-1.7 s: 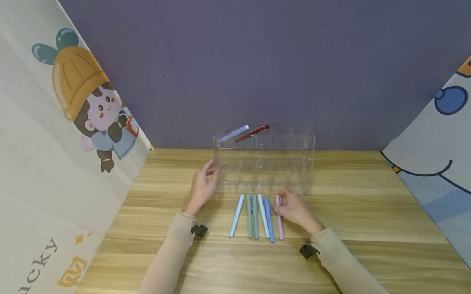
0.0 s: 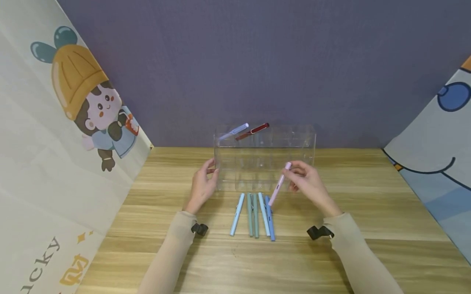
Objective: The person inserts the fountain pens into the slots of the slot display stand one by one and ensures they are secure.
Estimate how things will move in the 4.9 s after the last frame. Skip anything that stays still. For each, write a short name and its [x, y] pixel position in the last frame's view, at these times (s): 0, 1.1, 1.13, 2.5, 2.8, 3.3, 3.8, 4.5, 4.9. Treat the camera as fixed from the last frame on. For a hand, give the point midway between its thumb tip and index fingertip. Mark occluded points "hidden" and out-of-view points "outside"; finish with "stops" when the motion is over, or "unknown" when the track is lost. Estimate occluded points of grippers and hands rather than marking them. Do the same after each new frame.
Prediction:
pink fountain pen: [280, 184] [296, 154] [296, 153] [294, 124] [290, 121] [278, 127] [273, 130] stops
right hand: [287, 170] [301, 142] [301, 141] [308, 117] [303, 116] [289, 120] [283, 123] [290, 121] [290, 120]

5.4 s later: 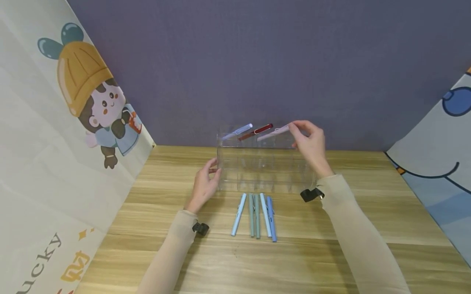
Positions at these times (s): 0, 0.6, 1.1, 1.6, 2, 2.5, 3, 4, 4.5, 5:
right hand: [294, 123] [293, 121] [292, 123] [291, 125] [290, 125] [292, 124] [292, 126] [290, 148] [282, 169] [275, 189]

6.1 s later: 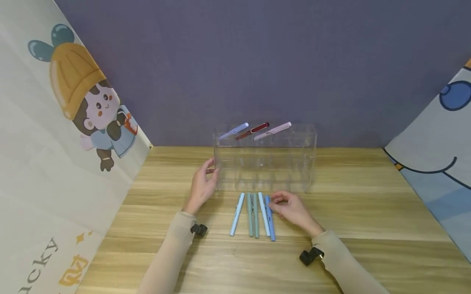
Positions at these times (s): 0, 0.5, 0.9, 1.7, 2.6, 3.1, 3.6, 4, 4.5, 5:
blue fountain pen: [270, 218] [270, 218] [271, 218] [281, 216] [287, 198] [289, 188] [295, 178] [297, 171] [300, 166] [309, 155]
right hand: [272, 203] [274, 203] [272, 205] [275, 208] [288, 185] [291, 177] [301, 163] [307, 154] [308, 150] [322, 139]

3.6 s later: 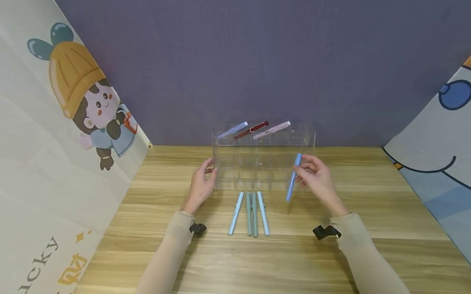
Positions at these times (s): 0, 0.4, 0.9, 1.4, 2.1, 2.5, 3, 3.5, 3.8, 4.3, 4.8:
blue fountain pen: [294, 177] [296, 170] [298, 165] [308, 154] [312, 141] [315, 133] [318, 126] [311, 125] [305, 125] [295, 128] [293, 129]
right hand: [300, 162] [306, 153] [307, 149] [320, 138] [326, 130] [332, 123] [338, 119] [326, 118] [322, 117] [311, 117] [306, 120]

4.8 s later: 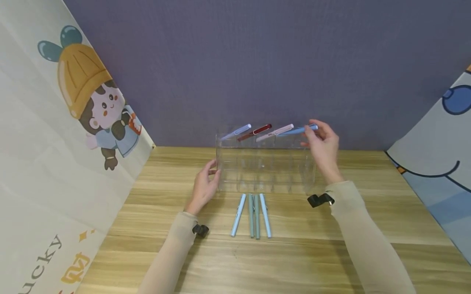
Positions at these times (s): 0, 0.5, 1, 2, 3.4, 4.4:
right hand: [310, 123] [312, 122] [312, 123] [316, 122] [312, 127] [314, 135]

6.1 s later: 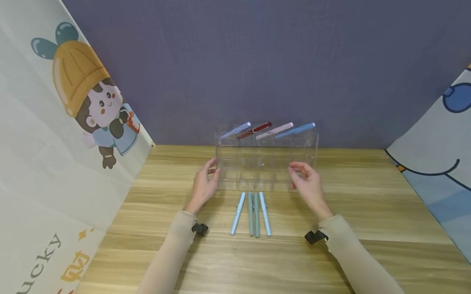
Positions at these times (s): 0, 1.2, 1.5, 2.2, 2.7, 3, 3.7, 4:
right hand: [291, 168] [264, 198] [264, 199] [264, 202] stops

